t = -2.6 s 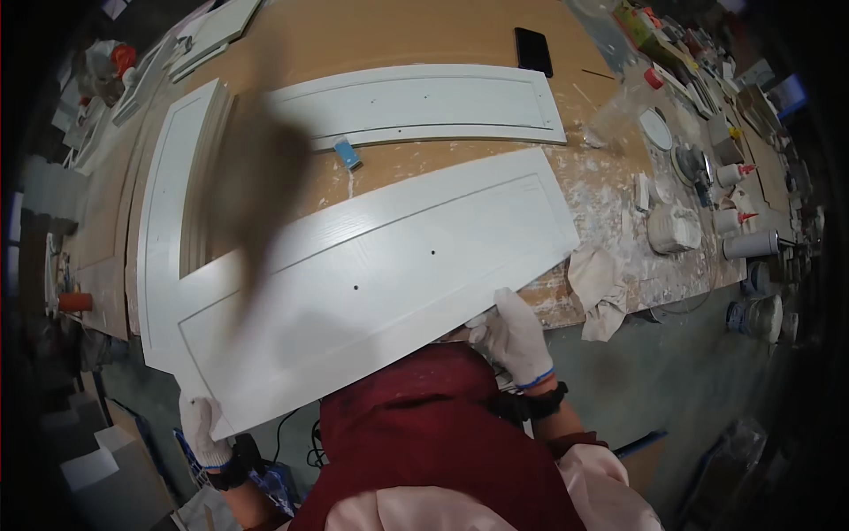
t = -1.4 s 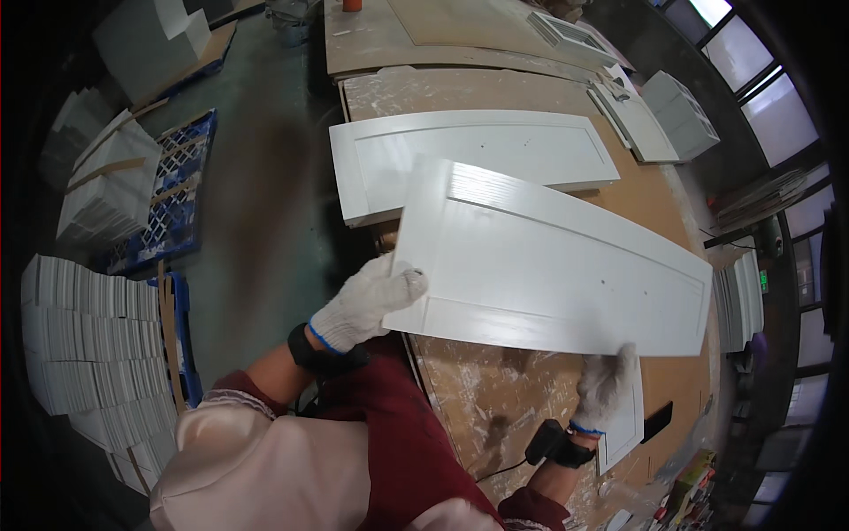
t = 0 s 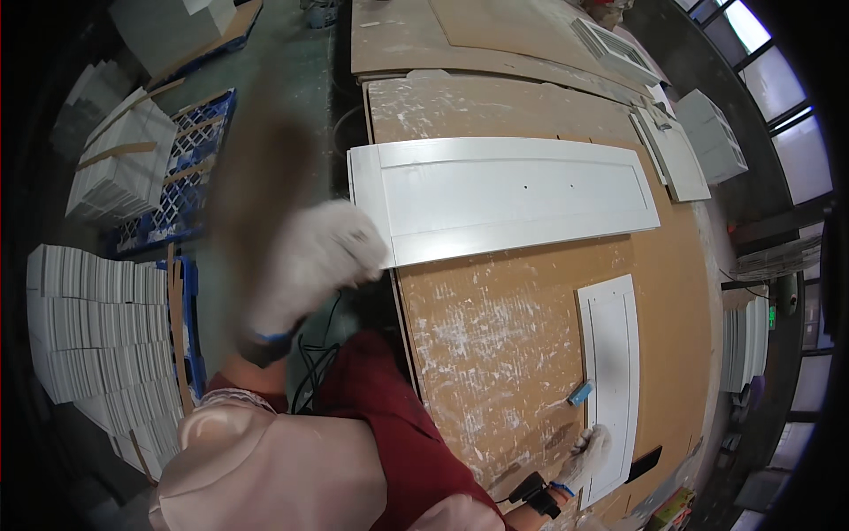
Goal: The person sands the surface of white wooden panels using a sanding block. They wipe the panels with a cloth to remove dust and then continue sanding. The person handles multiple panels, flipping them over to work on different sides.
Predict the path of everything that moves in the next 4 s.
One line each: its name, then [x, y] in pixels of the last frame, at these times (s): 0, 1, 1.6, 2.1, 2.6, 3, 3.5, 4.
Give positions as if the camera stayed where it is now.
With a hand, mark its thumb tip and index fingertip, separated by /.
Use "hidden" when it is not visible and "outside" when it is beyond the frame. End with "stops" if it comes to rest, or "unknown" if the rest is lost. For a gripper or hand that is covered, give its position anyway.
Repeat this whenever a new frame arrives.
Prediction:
narrow white grooved panel: [612, 388] [613, 391] [570, 388] [542, 414] [534, 413] stops
blue sanding block: [580, 393] [585, 417] [576, 458] [488, 456] [415, 335] [409, 294] [417, 291] [406, 290]
left hand: [373, 235]/[378, 252] [590, 364]/[596, 354] [532, 402]/[534, 398] [413, 425]/[442, 402] [357, 281]/[391, 240] [369, 266]/[416, 235] stops
right hand: [602, 428]/[596, 429] [573, 412]/[589, 410] [573, 463]/[591, 436] [472, 457]/[496, 426] [410, 341]/[439, 311] [407, 299]/[437, 270] [415, 295]/[439, 266] [402, 293]/[420, 261]

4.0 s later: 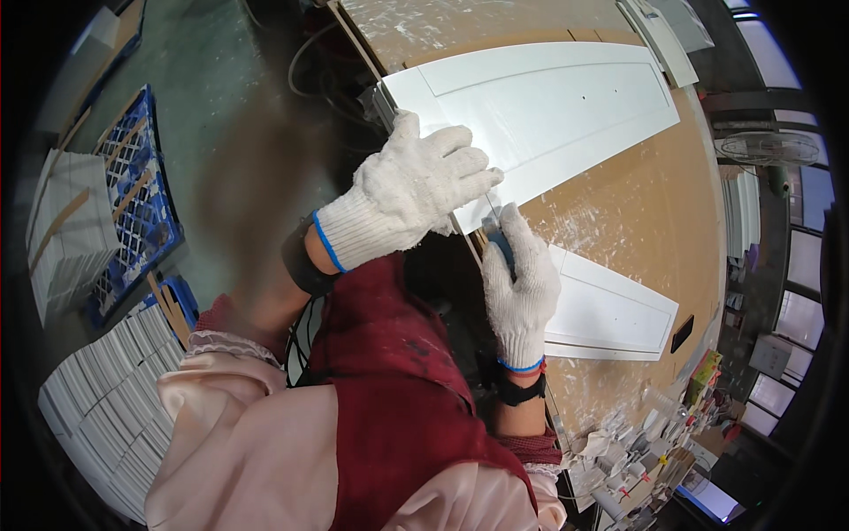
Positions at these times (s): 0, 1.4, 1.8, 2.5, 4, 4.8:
narrow white grooved panel: [593, 311] [593, 311] [603, 307] [600, 305] [567, 329] [568, 331]
blue sanding block: [499, 240] [570, 376] [624, 401] [647, 385] stops
off-white wiping cloth: [585, 459] [585, 459] [581, 457] [575, 452] [665, 349] [665, 349]
thin metal scraper blade: hidden hidden hidden hidden [609, 403] [569, 426]
left hand: [443, 221]/[492, 170] [486, 345]/[507, 305] [537, 348]/[573, 330] [567, 340]/[598, 325] [539, 374]/[570, 366] [541, 376]/[574, 369]
right hand: [493, 245]/[509, 205] [569, 379]/[584, 372] [607, 408]/[627, 411] [601, 437]/[614, 431] [605, 411]/[608, 409] [569, 436]/[569, 431]

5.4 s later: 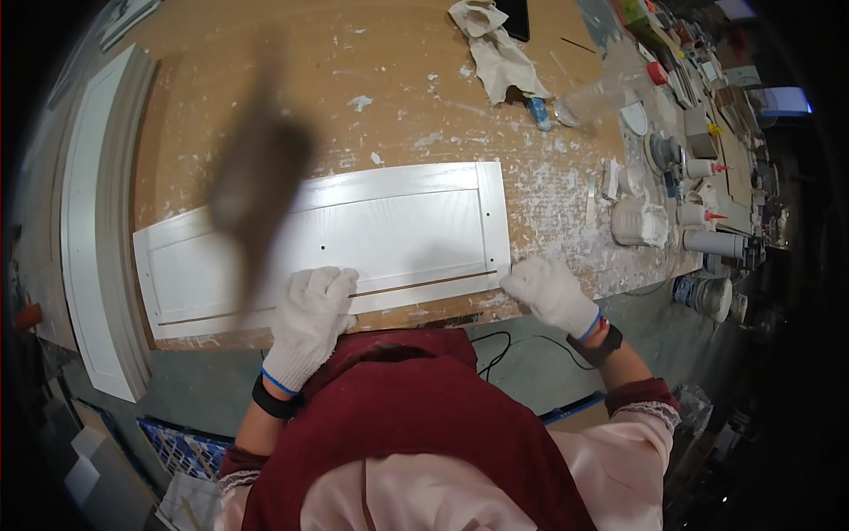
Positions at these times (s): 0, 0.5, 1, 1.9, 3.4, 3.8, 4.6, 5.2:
narrow white grooved panel: [325, 244] [330, 239] [363, 224] [334, 243] [312, 260] [356, 236] [346, 234] [349, 237]
thin metal scraper blade: [503, 275] [490, 225] [545, 216] [259, 299] [279, 281] [510, 239] [576, 255] hidden
left hand: [345, 322]/[353, 278] [350, 313]/[357, 274] [419, 282]/[426, 236] [216, 352]/[207, 325] [255, 357]/[243, 328] [278, 332]/[276, 295] [235, 342]/[232, 298] [327, 321]/[325, 277]
right hand: [518, 284]/[509, 273] [515, 238]/[515, 234] [543, 239]/[544, 235] [283, 322]/[276, 307] [298, 299]/[301, 294] [496, 254]/[500, 246] [568, 254]/[573, 242] [387, 177]/[387, 173]

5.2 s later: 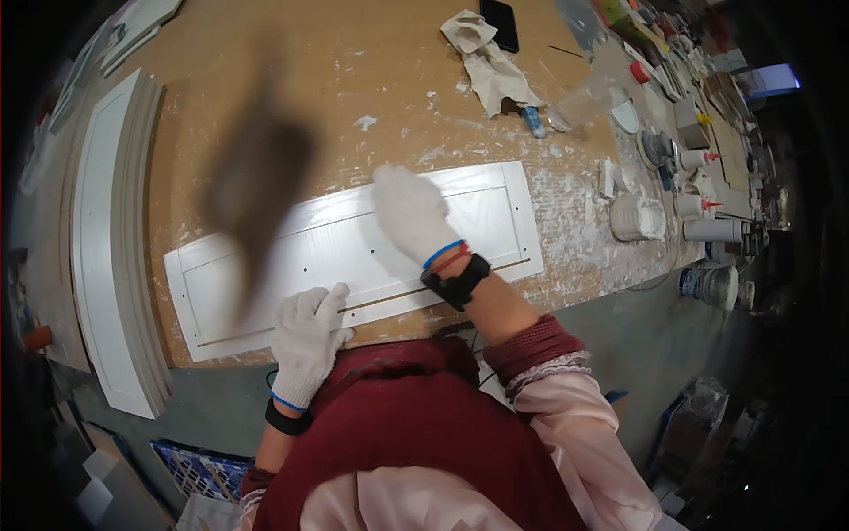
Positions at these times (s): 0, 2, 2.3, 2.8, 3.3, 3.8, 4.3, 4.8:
narrow white grooved panel: [361, 252] [287, 275] [278, 279] [301, 268] [309, 260] stops
thin metal scraper blade: hidden hidden [202, 304] [237, 268] [247, 312] [251, 330] [268, 327] [253, 332]
left hand: [344, 334]/[341, 291] [247, 349]/[230, 317] [245, 356]/[225, 320] [259, 372]/[223, 322] [259, 364]/[219, 317] [258, 366]/[218, 317] stops
right hand: [393, 194]/[393, 190] [223, 260]/[228, 254] [212, 311]/[213, 302] [251, 277]/[254, 270] [260, 306]/[260, 299] [259, 326]/[258, 319] [284, 331]/[275, 325] [266, 331]/[259, 330]

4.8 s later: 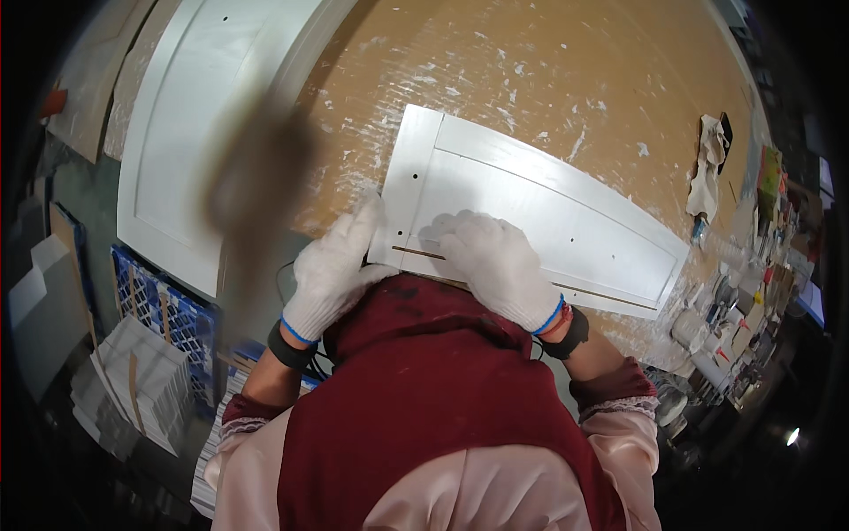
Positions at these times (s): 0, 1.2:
thin metal scraper blade: [432, 239] [425, 221]
right hand: [455, 250]/[444, 242] [445, 232]/[439, 222]

